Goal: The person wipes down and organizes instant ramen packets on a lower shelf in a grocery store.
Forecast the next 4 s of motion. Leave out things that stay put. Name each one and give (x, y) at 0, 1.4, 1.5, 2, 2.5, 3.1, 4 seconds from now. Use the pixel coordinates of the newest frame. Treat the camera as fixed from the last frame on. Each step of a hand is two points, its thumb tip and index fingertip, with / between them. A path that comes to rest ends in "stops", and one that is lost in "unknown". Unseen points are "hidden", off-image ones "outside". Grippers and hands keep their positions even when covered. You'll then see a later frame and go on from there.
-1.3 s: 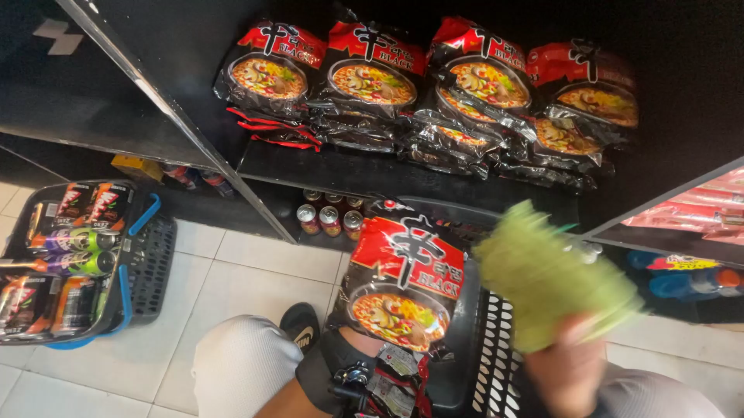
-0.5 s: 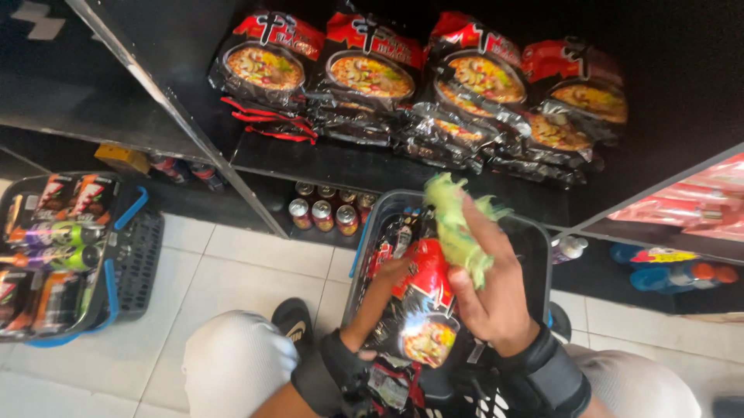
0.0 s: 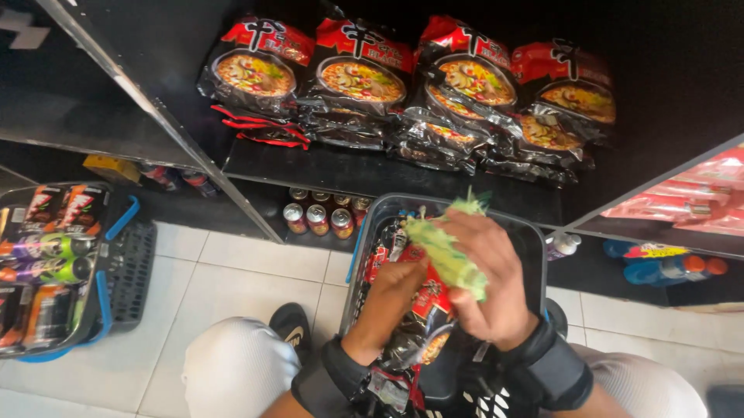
green cleaning cloth: (448, 250) (463, 294) (471, 293) (522, 268) (518, 260) (511, 260) (508, 259)
red and black Shin ramen packet: (421, 313) (390, 273) (404, 280) (446, 286) (437, 285) (435, 284) (443, 287)
left hand: (427, 269)/(443, 281) (358, 263)/(401, 258) (364, 259)/(409, 256) (369, 245)/(412, 234) (370, 273)/(424, 248) (400, 285)/(417, 245) (410, 277)/(427, 249)
right hand: (446, 299)/(434, 252) (493, 275)/(454, 261) (496, 264)/(456, 256) (475, 292)/(497, 247) (522, 284)/(531, 246) (506, 284)/(512, 246) (504, 280)/(510, 241)

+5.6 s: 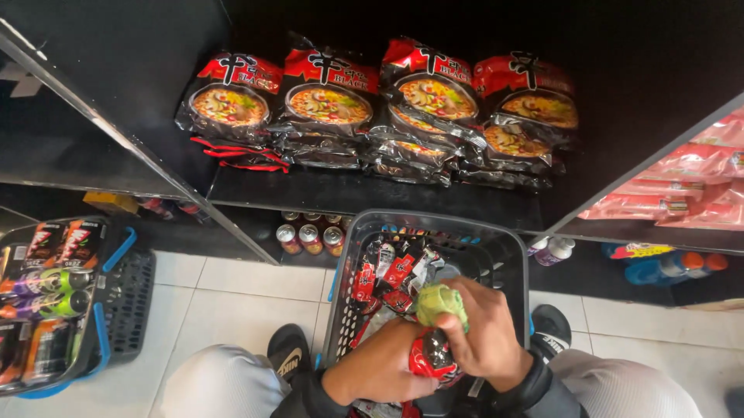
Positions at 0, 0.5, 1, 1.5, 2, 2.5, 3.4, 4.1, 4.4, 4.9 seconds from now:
green cleaning cloth: (443, 305) (441, 312) (426, 280) (419, 277) (480, 262) (411, 329) (415, 286) (503, 246) (410, 283) (430, 268)
red and black Shin ramen packet: (434, 356) (401, 313) (399, 317) (383, 314) (410, 295) (374, 278) (360, 277) (373, 276) (375, 306) (370, 303)
left hand: (439, 383)/(441, 357) (419, 334)/(421, 294) (416, 327)/(414, 286) (414, 328)/(415, 289) (403, 317)/(405, 265) (322, 267)/(386, 256) (376, 320)/(374, 278) (313, 271)/(353, 250) (361, 276)/(385, 242) (339, 277)/(378, 263)
right hand: (436, 315)/(434, 295) (428, 342)/(437, 326) (425, 298)/(414, 270) (412, 324)/(412, 297) (491, 250)/(455, 244) (411, 390)/(399, 355) (406, 327)/(405, 293) (500, 263)/(488, 232) (389, 342)/(392, 293) (413, 325)/(412, 296)

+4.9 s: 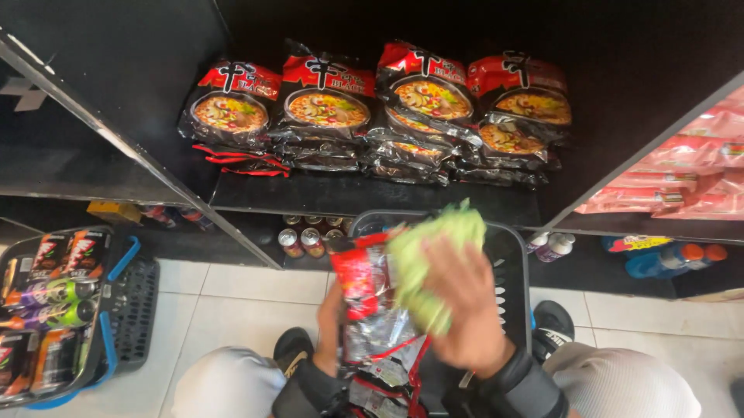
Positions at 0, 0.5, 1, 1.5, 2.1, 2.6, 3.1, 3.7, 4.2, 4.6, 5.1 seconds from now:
green cleaning cloth: (432, 261) (444, 252) (401, 283) (412, 257) (466, 301) (472, 276) (466, 270) (469, 271) (457, 274) (456, 280) (466, 285)
red and black Shin ramen packet: (372, 296) (367, 280) (370, 300) (366, 289) (433, 241) (394, 224) (238, 73) (223, 76) (235, 84) (239, 74) hidden
left hand: (342, 271)/(381, 257) (345, 276)/(353, 245) (384, 285)/(393, 242) (342, 259)/(370, 228) (372, 282)/(371, 241) (351, 270)/(351, 242) (206, 100)/(209, 90) (190, 87)/(196, 105) (243, 139)/(248, 67) (244, 116)/(248, 51) (417, 262)/(420, 254)
right hand: (415, 318)/(414, 289) (437, 287)/(434, 258) (381, 340)/(387, 268) (405, 302)/(408, 249) (473, 270)/(471, 250) (456, 274)/(458, 257) (460, 269)/(456, 251) (465, 269)/(462, 250) (451, 276)/(450, 260) (451, 282)/(450, 267) (466, 279)/(455, 276)

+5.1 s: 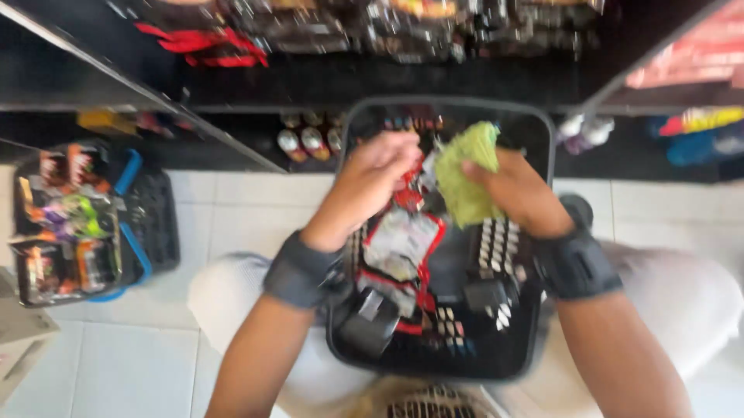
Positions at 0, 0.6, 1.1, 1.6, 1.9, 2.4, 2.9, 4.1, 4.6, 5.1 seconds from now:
green cleaning cloth: (467, 172) (462, 199) (461, 183) (496, 122) (502, 113) (496, 123) (396, 180) (520, 112) (519, 131) (471, 121)
red and black Shin ramen packet: (416, 186) (433, 207) (434, 197) (429, 164) (402, 149) (384, 150) (427, 112) (426, 187) (433, 203) (387, 174)
left hand: (406, 147)/(413, 137) (443, 190)/(424, 176) (429, 175)/(411, 177) (394, 166)/(388, 124) (380, 165)/(377, 125) (395, 187)/(390, 135) (418, 217)/(411, 158) (414, 224)/(417, 171) (387, 207)/(416, 151) (316, 152)/(373, 117)
right hand: (467, 165)/(455, 162) (459, 178)/(457, 176) (476, 173)/(475, 165) (459, 177)/(469, 106) (460, 164)/(467, 111) (485, 157)/(508, 111) (392, 223)/(391, 177) (522, 122)/(515, 96) (501, 137)/(505, 113) (475, 166)/(486, 112)

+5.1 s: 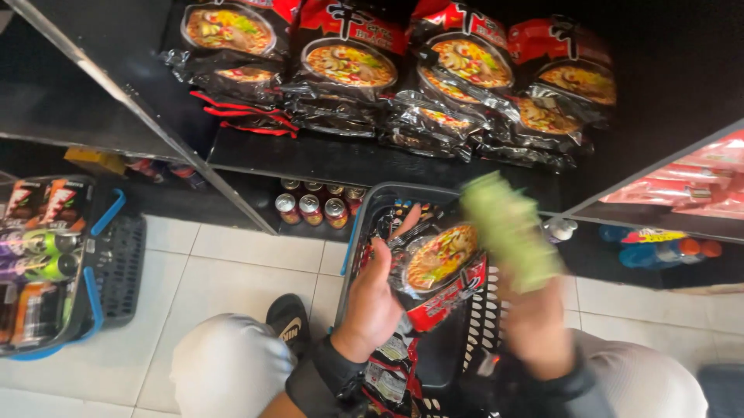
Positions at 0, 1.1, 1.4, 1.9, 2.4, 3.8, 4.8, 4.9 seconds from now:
green cleaning cloth: (511, 232) (471, 223) (539, 223) (486, 228) (483, 219) (427, 273) (520, 265) (527, 250)
red and black Shin ramen packet: (439, 267) (425, 285) (456, 284) (424, 258) (428, 261) (441, 228) (394, 236) (403, 243)
left hand: (375, 238)/(419, 211) (381, 246)/(431, 231) (383, 241)/(445, 231) (359, 236)/(411, 218) (353, 232)/(401, 206) (381, 247)/(442, 241) (342, 228)/(390, 210) (352, 231)/(404, 220)
right hand: (514, 271)/(524, 227) (451, 263)/(452, 226) (559, 233)/(537, 215) (458, 285)/(462, 243) (473, 260)/(473, 216) (436, 327)/(417, 291) (497, 288)/(490, 263) (508, 290)/(503, 264)

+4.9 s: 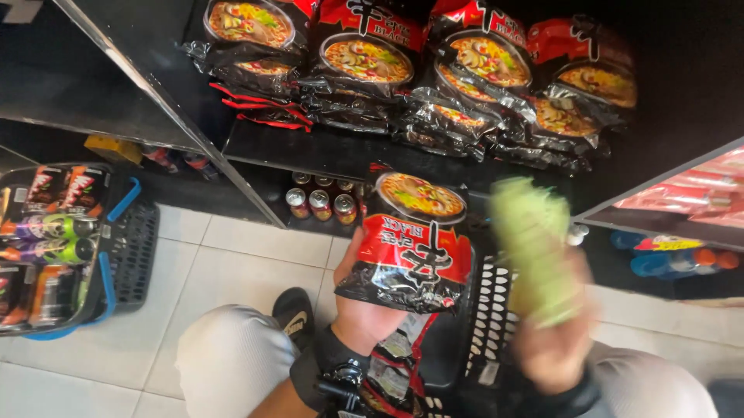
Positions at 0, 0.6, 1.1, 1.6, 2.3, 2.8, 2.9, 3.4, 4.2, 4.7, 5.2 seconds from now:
green cleaning cloth: (535, 250) (444, 260) (537, 233) (571, 257) (609, 267) (612, 259) (524, 271) (459, 280) (495, 239) (502, 235) (522, 236)
red and black Shin ramen packet: (409, 242) (396, 244) (417, 249) (408, 241) (494, 274) (458, 261) (433, 259) (414, 229) (424, 256) (425, 255) (437, 254)
left hand: (359, 229)/(411, 218) (372, 239)/(415, 235) (363, 239)/(407, 226) (358, 231)/(402, 212) (368, 261)/(414, 219) (435, 303)/(441, 247) (437, 306)/(440, 253) (386, 259)/(418, 241) (376, 241)/(423, 226) (374, 246)/(421, 231) (375, 246)/(419, 232)
right hand: (515, 290)/(510, 264) (424, 313)/(423, 271) (543, 287)/(542, 230) (546, 297)/(538, 246) (553, 275)/(560, 244) (617, 268)/(619, 215) (496, 305)/(512, 257) (439, 330)/(436, 298) (472, 289)/(482, 238) (472, 279)/(485, 234) (525, 247)/(512, 223)

